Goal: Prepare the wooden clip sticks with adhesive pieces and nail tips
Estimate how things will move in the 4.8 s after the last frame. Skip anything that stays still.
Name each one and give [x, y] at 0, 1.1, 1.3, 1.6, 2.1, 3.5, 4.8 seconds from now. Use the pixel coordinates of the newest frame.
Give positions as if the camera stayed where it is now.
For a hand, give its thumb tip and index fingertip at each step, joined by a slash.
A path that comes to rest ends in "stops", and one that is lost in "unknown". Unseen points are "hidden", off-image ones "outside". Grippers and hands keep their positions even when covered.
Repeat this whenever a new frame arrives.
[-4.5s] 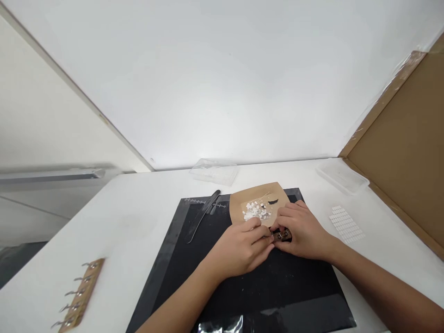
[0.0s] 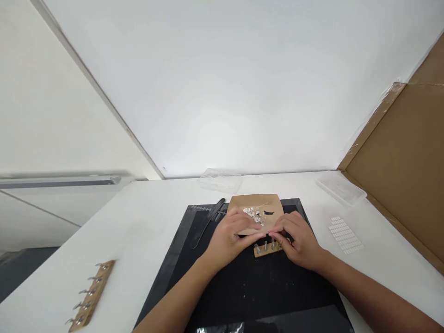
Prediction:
black curved nail file: [210, 220] [233, 205] [250, 214] [259, 217] [254, 214] stops
clear nail tip: [267, 232] [275, 218] [274, 214] [273, 212] [265, 207] [257, 215] [256, 215]
left hand: [262, 230]/[258, 226] [231, 207]/[232, 203] [247, 216]/[251, 213] [258, 223]/[259, 222] [253, 218]/[258, 218] [254, 220]/[259, 220] [254, 220]/[258, 223]
right hand: [272, 232]/[273, 235] [279, 220]/[282, 227] [278, 217]/[280, 223] [277, 214]/[279, 221] [268, 207]/[271, 214] [262, 210]/[267, 218] [261, 210]/[266, 219]

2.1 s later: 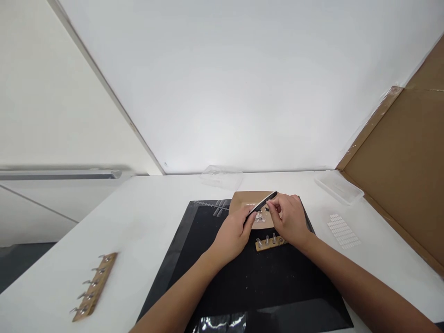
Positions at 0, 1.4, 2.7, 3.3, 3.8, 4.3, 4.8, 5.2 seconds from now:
black curved nail file: [256, 208] [257, 208] [256, 209] [233, 193] [218, 202] [217, 218] stops
clear nail tip: [266, 202] [259, 209] [258, 209] [260, 208] [263, 213] [262, 220] [266, 216] [266, 220]
left hand: [255, 212]/[259, 212] [256, 214]/[260, 214] [256, 214]/[260, 217] [232, 200]/[233, 198] [218, 204]/[216, 208] [250, 215]/[264, 217] [263, 219]/[269, 218] [266, 220]/[269, 222]
right hand: [269, 202]/[272, 209] [263, 205]/[268, 213] [263, 205]/[267, 213] [265, 207]/[270, 216] [267, 214]/[275, 223] [266, 222]/[273, 232] [270, 220]/[273, 230] [267, 220]/[275, 227]

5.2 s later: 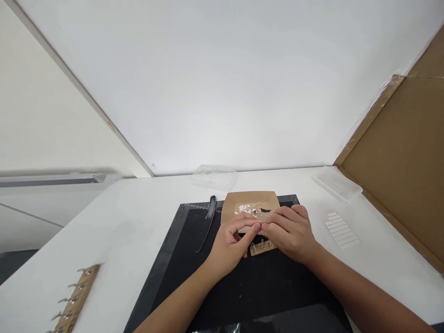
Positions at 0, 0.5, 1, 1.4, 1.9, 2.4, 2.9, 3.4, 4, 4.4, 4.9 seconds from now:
clear nail tip: [261, 225] [259, 224] [280, 239] hidden hidden hidden hidden hidden hidden hidden hidden
left hand: [260, 226]/[264, 226] [261, 228]/[264, 232] [265, 241]/[269, 239] [265, 240]/[269, 241] [265, 241]/[269, 243] [266, 239]/[269, 241] [266, 239]/[268, 242] [267, 241]/[270, 239] [268, 245]/[268, 245] [268, 245]/[269, 241] [268, 244]/[270, 245]
right hand: [262, 225]/[270, 232] [262, 227]/[263, 225] [280, 250]/[282, 238] [277, 250]/[278, 237] [276, 245]/[278, 235] [276, 245]/[278, 236] [276, 246]/[279, 237] [276, 247]/[280, 238] [278, 255]/[278, 238] [278, 251]/[282, 247] [276, 247]/[283, 246]

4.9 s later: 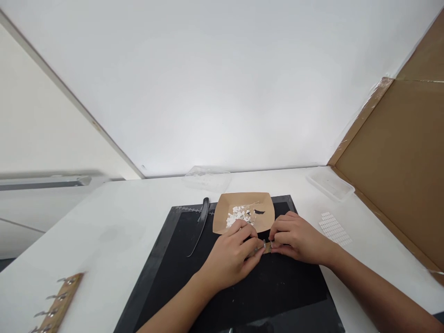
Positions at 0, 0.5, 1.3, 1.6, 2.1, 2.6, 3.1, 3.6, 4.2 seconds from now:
clear nail tip: hidden hidden hidden hidden hidden [290, 221] [296, 227] [268, 240] [266, 247]
left hand: [261, 247]/[263, 248] [258, 242]/[259, 242] [250, 233]/[253, 230] [250, 233]/[255, 232] [250, 233]/[255, 232] [249, 233]/[255, 232] [248, 232]/[253, 231] [261, 247]/[266, 242] [262, 248]/[265, 249]
right hand: [270, 249]/[276, 249] [275, 241]/[278, 235] [294, 224]/[295, 220] [295, 224]/[293, 226] [296, 224]/[291, 224] [298, 225]/[294, 225] [297, 227]/[302, 228] [269, 246]/[276, 238] [265, 253]/[269, 243]

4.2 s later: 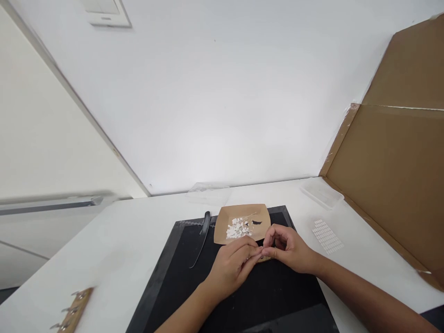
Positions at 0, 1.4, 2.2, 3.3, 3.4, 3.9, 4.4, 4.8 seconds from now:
black curved nail file: [203, 239] [205, 226] [204, 221] [231, 218] stops
clear nail tip: [262, 252] [272, 226] [272, 229] [269, 223] [267, 221] [243, 210] stops
left hand: [258, 253]/[261, 254] [206, 228]/[200, 239] [204, 227]/[201, 232] [230, 223]/[228, 228] [232, 223]/[229, 225] [235, 225]/[235, 220] stops
right hand: [260, 256]/[265, 248] [273, 224]/[276, 231] [274, 230]/[277, 233] [271, 222]/[274, 227] [269, 220]/[273, 225] [246, 209]/[249, 214] [246, 206]/[251, 214] [242, 210]/[246, 219]

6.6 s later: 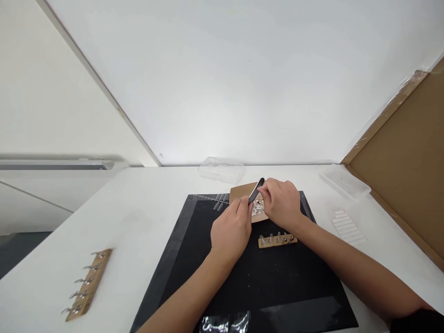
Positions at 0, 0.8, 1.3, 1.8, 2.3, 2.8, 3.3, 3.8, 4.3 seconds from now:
black curved nail file: [252, 197] [253, 200] [249, 197] [254, 199] [252, 197] [227, 186] [218, 191] [220, 209] [220, 209]
clear nail tip: [258, 189] [256, 196] [264, 192] [260, 194] [259, 186] [272, 178] [274, 183] [272, 221] [278, 224]
left hand: [251, 205]/[251, 201] [253, 206]/[252, 200] [246, 203]/[249, 203] [250, 206]/[254, 209] [249, 204]/[252, 212] [223, 192]/[225, 196] [215, 195]/[214, 206] [248, 206]/[244, 224] [276, 224]/[277, 230]
right hand: [261, 190]/[264, 199] [261, 190]/[265, 198] [267, 191]/[272, 198] [264, 191]/[268, 200] [262, 188]/[265, 197] [276, 177]/[280, 185] [277, 183]/[283, 190] [278, 220]/[289, 228] [284, 227]/[294, 239]

